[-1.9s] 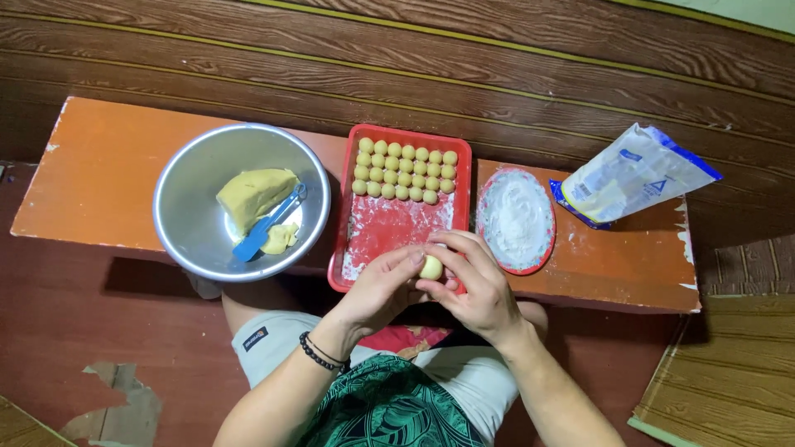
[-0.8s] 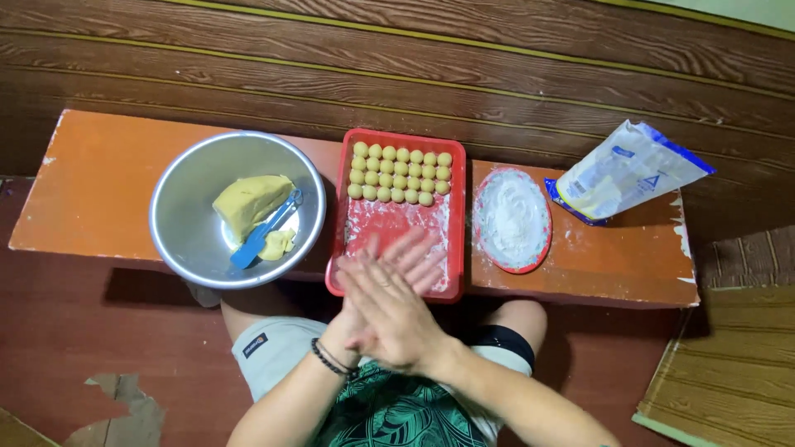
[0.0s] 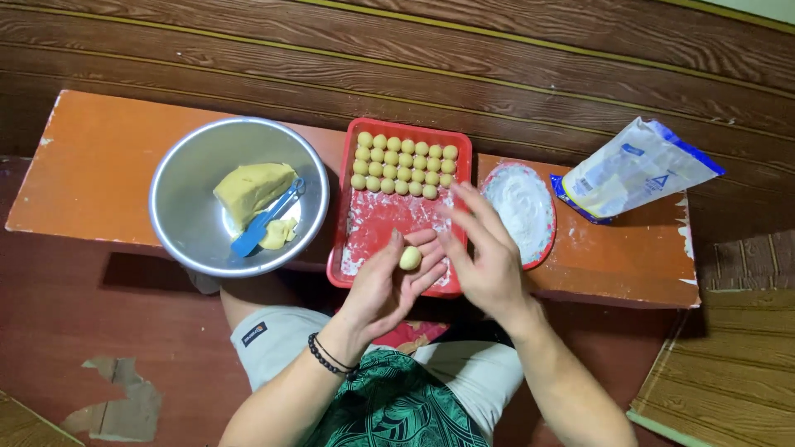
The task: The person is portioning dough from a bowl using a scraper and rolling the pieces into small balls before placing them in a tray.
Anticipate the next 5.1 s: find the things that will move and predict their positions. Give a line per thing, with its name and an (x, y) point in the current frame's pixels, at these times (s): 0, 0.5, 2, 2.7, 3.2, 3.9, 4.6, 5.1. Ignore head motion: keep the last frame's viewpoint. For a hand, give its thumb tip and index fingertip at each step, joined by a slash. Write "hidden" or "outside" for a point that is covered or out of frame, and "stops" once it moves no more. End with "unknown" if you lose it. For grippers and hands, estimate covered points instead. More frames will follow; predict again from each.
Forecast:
small yellow dough ball: (410, 258) (411, 271) (445, 193) stops
left hand: (397, 233)/(431, 230) (407, 236)/(432, 214) (413, 296)/(416, 283) (413, 294)/(413, 282) (410, 298)/(413, 289) (361, 270)/(366, 264) (373, 283)/(379, 276) (371, 282)/(377, 277)
right hand: (439, 233)/(436, 204) (399, 279)/(412, 250) (439, 204)/(444, 189) (442, 203)/(447, 193) (456, 242)/(460, 227) (521, 239)/(530, 224) (411, 201)/(405, 191) (429, 199)/(422, 195)

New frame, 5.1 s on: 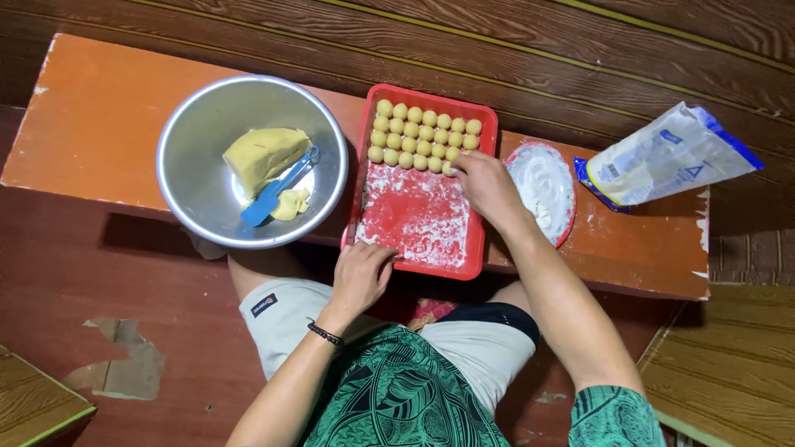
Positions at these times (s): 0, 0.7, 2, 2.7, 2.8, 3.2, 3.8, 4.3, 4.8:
left hand: (390, 259)/(396, 254) (392, 263)/(397, 258) (356, 261)/(366, 247) (352, 258)/(364, 248) (352, 257)/(364, 248) (352, 255)/(366, 248) (354, 251)/(367, 246) (357, 251)/(370, 249) (362, 252)/(373, 249)
right hand: (455, 175)/(447, 171) (432, 201)/(423, 195) (389, 207)/(380, 194) (386, 230)/(373, 225) (386, 228)/(371, 222) (391, 225)/(370, 210) (427, 232)/(413, 218) (446, 250)/(437, 234) (419, 226)/(406, 203)

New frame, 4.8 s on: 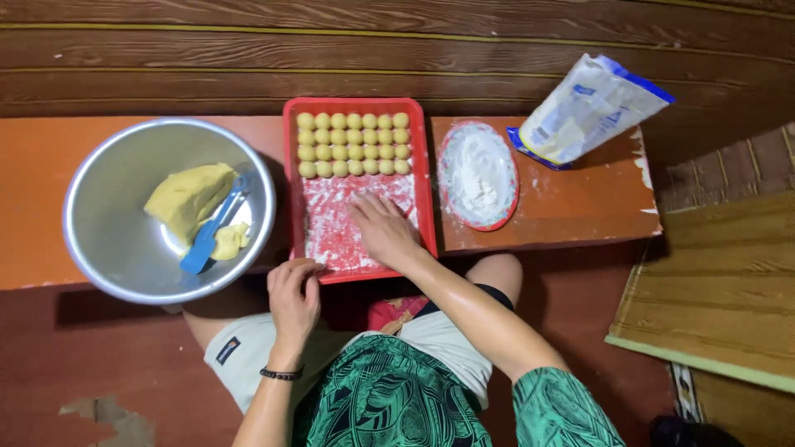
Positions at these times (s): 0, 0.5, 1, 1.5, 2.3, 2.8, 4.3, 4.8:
left hand: (312, 274)/(321, 268) (314, 270)/(323, 265) (316, 269)/(323, 264) (313, 268)/(321, 262) (319, 255)/(323, 240) (330, 260)/(333, 243) (263, 165)/(304, 169) (119, 233)/(96, 212)
right hand: (367, 232)/(348, 213) (471, 191)/(474, 178) (400, 188)/(395, 179) (395, 185)/(390, 180) (344, 241)/(335, 234) (376, 237)/(371, 234) (373, 217)/(369, 189) (238, 232)/(240, 221)

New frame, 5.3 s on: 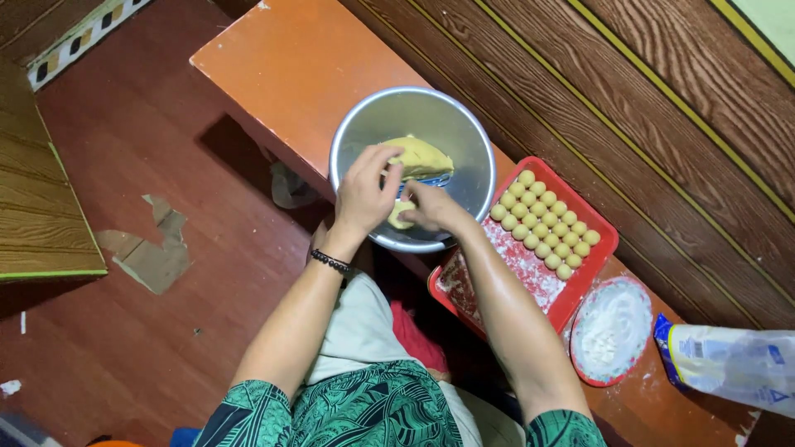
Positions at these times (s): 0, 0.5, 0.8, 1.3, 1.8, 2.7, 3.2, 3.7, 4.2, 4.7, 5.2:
flat piece of yellow dough: (401, 214) (425, 188) (425, 189) (391, 154) (502, 285) (525, 357) (542, 357) (543, 348) (540, 357) (550, 356) (558, 357)
left hand: (400, 165)/(402, 149) (428, 210)/(430, 171) (422, 199)/(426, 178) (402, 167)/(397, 138) (505, 287)/(507, 283) (535, 363)/(533, 357) (548, 373)/(549, 363) (536, 355)/(539, 354) (540, 359)/(546, 356) (549, 344)/(551, 359) (564, 342)/(561, 361)
right hand: (398, 216)/(405, 200) (429, 187)/(433, 173) (423, 191)/(431, 176) (428, 222)/(434, 208) (500, 297)/(505, 279) (531, 357)/(535, 345) (549, 363)/(554, 346) (559, 343)/(555, 326) (558, 342)/(553, 326) (556, 348)/(557, 329) (560, 355)/(564, 335)

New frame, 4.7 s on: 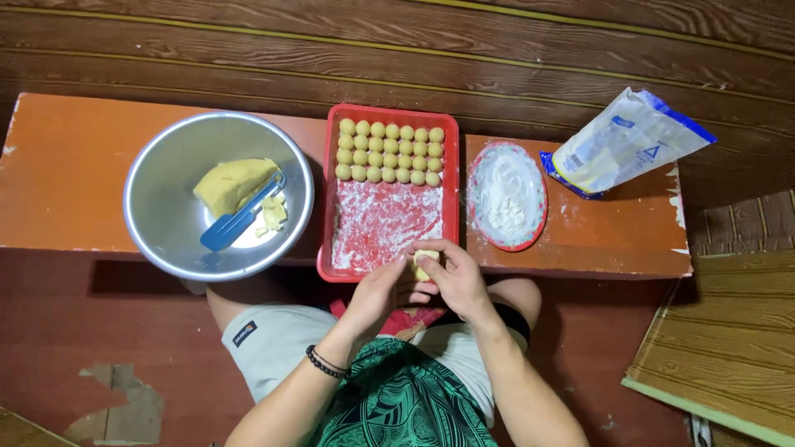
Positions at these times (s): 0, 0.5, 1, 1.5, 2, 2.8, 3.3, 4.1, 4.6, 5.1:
flat piece of yellow dough: (424, 263) (427, 260) (422, 258) (412, 272) (410, 272) (415, 267) (412, 264) (414, 263) (419, 272) (417, 274)
left hand: (406, 256)/(426, 265) (413, 247)/(431, 262) (426, 252)/(431, 250) (418, 271)/(419, 258) (415, 273)/(414, 260) (418, 277)/(418, 263) (413, 271)/(411, 266) (426, 274)/(416, 257) (419, 278)/(422, 258) (416, 270)/(409, 275)
right hand: (422, 254)/(414, 237) (426, 257)/(420, 239) (422, 273)/(419, 246) (419, 282)/(419, 256) (420, 278)/(417, 261) (428, 273)/(423, 257) (425, 262)/(420, 252) (430, 262)/(430, 248) (413, 292)/(417, 269) (415, 283)/(420, 258)

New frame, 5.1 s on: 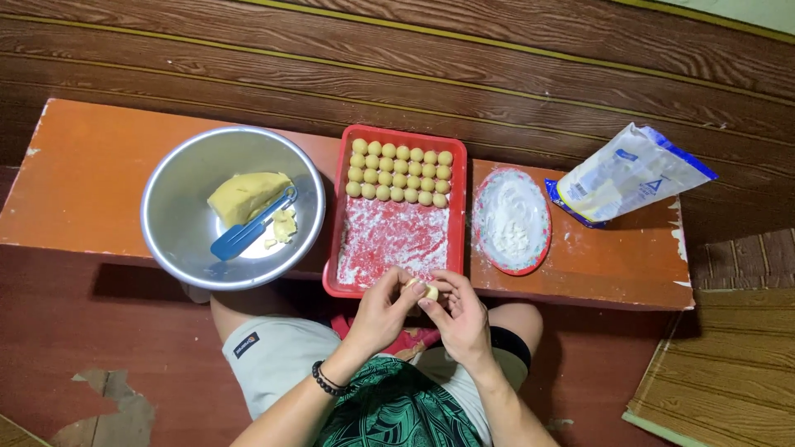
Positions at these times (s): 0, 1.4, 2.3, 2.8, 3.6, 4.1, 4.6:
flat piece of yellow dough: (425, 291) (418, 303) (425, 300) (429, 288) (435, 273) (429, 279) (424, 285)
left hand: (424, 287)/(417, 291) (437, 313)/(436, 300) (436, 298)/(441, 302) (433, 292)/(436, 288) (433, 288)/(436, 273) (426, 266)/(426, 254) (421, 263)/(422, 256)
right hand: (423, 299)/(429, 275) (429, 297)/(421, 282) (428, 287)/(424, 282) (433, 269)/(421, 262) (433, 257)/(424, 245) (437, 268)/(439, 250) (431, 271)/(431, 259)

